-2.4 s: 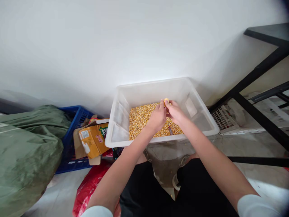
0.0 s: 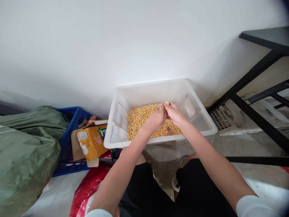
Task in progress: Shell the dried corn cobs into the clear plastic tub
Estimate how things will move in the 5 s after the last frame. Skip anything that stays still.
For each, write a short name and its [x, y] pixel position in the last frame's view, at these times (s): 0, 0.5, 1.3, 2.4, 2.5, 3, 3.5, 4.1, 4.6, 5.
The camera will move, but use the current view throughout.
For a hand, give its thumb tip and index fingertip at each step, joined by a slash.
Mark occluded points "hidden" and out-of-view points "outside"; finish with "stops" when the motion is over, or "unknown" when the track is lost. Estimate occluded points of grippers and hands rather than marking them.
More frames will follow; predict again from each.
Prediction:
left hand: [167, 112]/[164, 105] [167, 112]/[165, 106] [167, 107]/[166, 101] [163, 103]/[164, 102] [164, 104]/[164, 102] [161, 104]/[164, 103] [162, 104]/[164, 103] [162, 104]/[164, 102] [166, 107]/[165, 102] [164, 107]/[166, 103]

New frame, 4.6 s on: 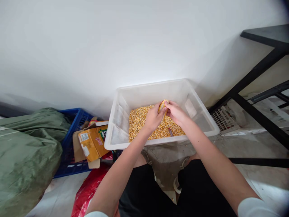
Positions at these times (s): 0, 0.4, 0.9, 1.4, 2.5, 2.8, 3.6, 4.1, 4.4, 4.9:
left hand: [166, 107]/[166, 102] [165, 107]/[166, 104] [163, 109]/[165, 108] [166, 106]/[165, 103] [164, 105]/[165, 103] [163, 106]/[165, 108] [161, 105]/[165, 103] [164, 107]/[163, 100] stops

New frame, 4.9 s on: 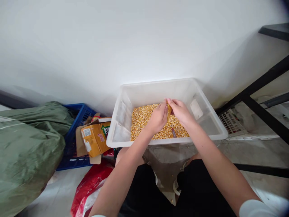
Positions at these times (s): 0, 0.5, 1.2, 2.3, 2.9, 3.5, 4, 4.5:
left hand: [169, 107]/[171, 100] [165, 104]/[168, 100] [169, 106]/[170, 102] [172, 107]/[169, 100] [171, 109]/[169, 103] [170, 107]/[171, 106] [166, 106]/[167, 107] [173, 111]/[173, 105]
right hand: [167, 99]/[167, 106] [166, 98]/[167, 107] [166, 99]/[165, 107] [171, 96]/[170, 101] [168, 100]/[169, 107] [170, 100]/[170, 107] [172, 99]/[172, 105] [172, 99]/[172, 105]

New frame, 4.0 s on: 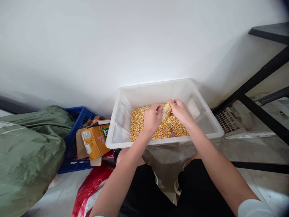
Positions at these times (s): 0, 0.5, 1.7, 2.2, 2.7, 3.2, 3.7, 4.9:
left hand: [162, 107]/[164, 107] [170, 111]/[170, 105] [169, 110]/[170, 116] [168, 108]/[165, 120] [170, 111]/[164, 117] [169, 112]/[166, 118] [169, 111]/[166, 120] [170, 111]/[169, 118]

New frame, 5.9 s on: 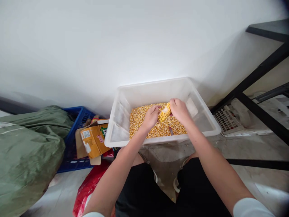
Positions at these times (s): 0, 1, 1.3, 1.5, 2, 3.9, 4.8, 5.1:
left hand: [158, 108]/[162, 108] [159, 106]/[163, 109] [167, 108]/[167, 117] [163, 107]/[165, 114] [165, 110]/[163, 120] unknown

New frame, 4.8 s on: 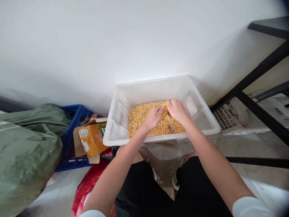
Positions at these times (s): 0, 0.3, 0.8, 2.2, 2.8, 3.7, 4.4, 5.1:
left hand: [165, 106]/[160, 115] [164, 105]/[163, 114] [161, 105]/[162, 112] [163, 106]/[161, 116] [161, 104]/[164, 108] [158, 103]/[162, 107] [171, 113]/[166, 119] [159, 107]/[163, 112]

